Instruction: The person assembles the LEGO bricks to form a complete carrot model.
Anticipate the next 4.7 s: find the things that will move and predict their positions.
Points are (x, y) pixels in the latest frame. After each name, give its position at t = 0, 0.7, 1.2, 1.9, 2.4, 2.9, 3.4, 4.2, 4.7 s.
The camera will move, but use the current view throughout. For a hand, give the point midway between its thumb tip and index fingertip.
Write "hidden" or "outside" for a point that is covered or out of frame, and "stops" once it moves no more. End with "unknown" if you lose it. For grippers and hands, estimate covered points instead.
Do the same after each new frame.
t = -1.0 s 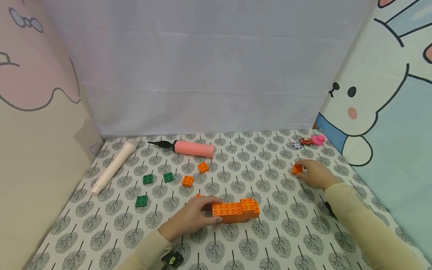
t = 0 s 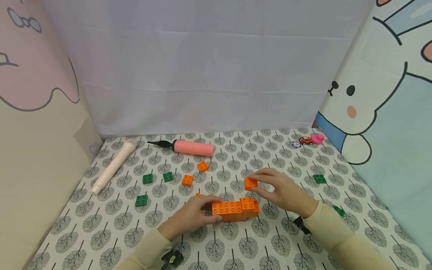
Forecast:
small orange brick: (250, 184) (236, 204) stops
small orange brick: (188, 180) (188, 180) (188, 180) (188, 180) (188, 180) (188, 180) (187, 180) (222, 203) (224, 205)
left hand: (223, 210) (223, 210) (223, 210) (223, 210) (204, 189) (191, 180) (191, 180) (227, 202) (228, 205)
right hand: (249, 184) (234, 204) (233, 206) (236, 205) (243, 206) stops

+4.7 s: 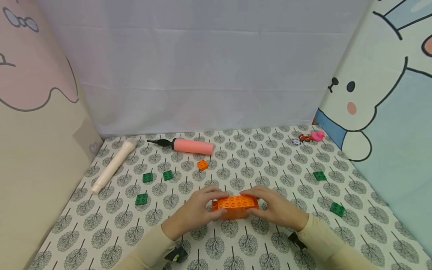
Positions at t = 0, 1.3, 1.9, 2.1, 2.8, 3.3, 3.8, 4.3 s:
small orange brick: hidden hidden (199, 198) (199, 197) (236, 191) (241, 196) stops
left hand: (228, 203) (225, 204) (201, 198) (202, 197) (238, 193) (244, 197) stops

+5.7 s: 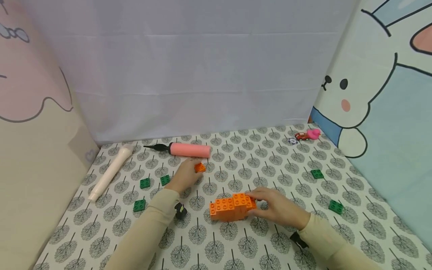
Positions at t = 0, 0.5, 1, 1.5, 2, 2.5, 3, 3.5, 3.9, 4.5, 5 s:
small orange brick: (200, 168) (205, 170) (221, 192) (227, 201) stops
small green brick: (139, 205) (139, 205) (139, 205) (139, 205) (139, 205) (139, 205) (139, 205) (139, 204) (140, 204) (197, 195) (219, 199)
left hand: (201, 166) (205, 170) (222, 192) (228, 201) (229, 201) (229, 202) (179, 195) (147, 205) (145, 204) (201, 197) (224, 201)

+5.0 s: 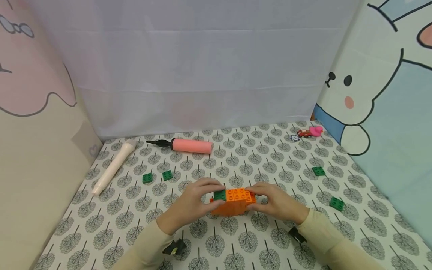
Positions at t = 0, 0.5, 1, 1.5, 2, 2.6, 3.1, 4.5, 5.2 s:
small green brick: (167, 175) (167, 175) (167, 175) (167, 175) (167, 176) (199, 172) (232, 192) stops
left hand: (224, 197) (227, 197) (223, 194) (175, 175) (170, 175) (200, 172) (235, 192) (225, 194) (155, 175)

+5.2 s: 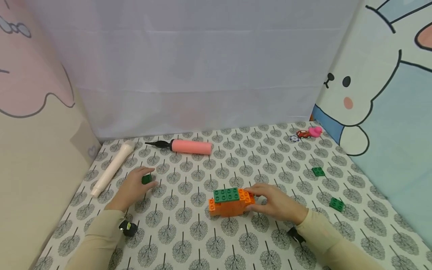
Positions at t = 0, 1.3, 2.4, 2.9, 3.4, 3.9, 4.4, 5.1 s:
small green brick: (146, 178) (200, 177) (246, 193) stops
small green brick: (337, 204) (337, 204) (337, 204) (337, 204) (337, 204) (337, 204) (336, 203) (286, 185)
left hand: (155, 176) (204, 179) (249, 193) (248, 194) (238, 194) (227, 200) stops
right hand: (243, 198) (243, 199) (244, 203) (244, 205) (243, 204) (265, 191) (331, 203) (284, 187)

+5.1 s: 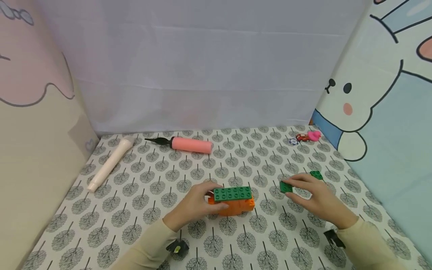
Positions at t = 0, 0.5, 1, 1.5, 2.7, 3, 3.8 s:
small green brick: (286, 187) (252, 190) (252, 191) (252, 191) (251, 191) (251, 191) hidden
small green brick: (316, 175) (316, 175) (316, 175) (316, 175) (317, 175) (316, 174) (224, 192)
left hand: (226, 201) (227, 201) (226, 201) (225, 203) (223, 209) stops
right hand: (284, 189) (251, 191) (247, 192) (246, 192) (311, 175) (314, 176) (223, 192)

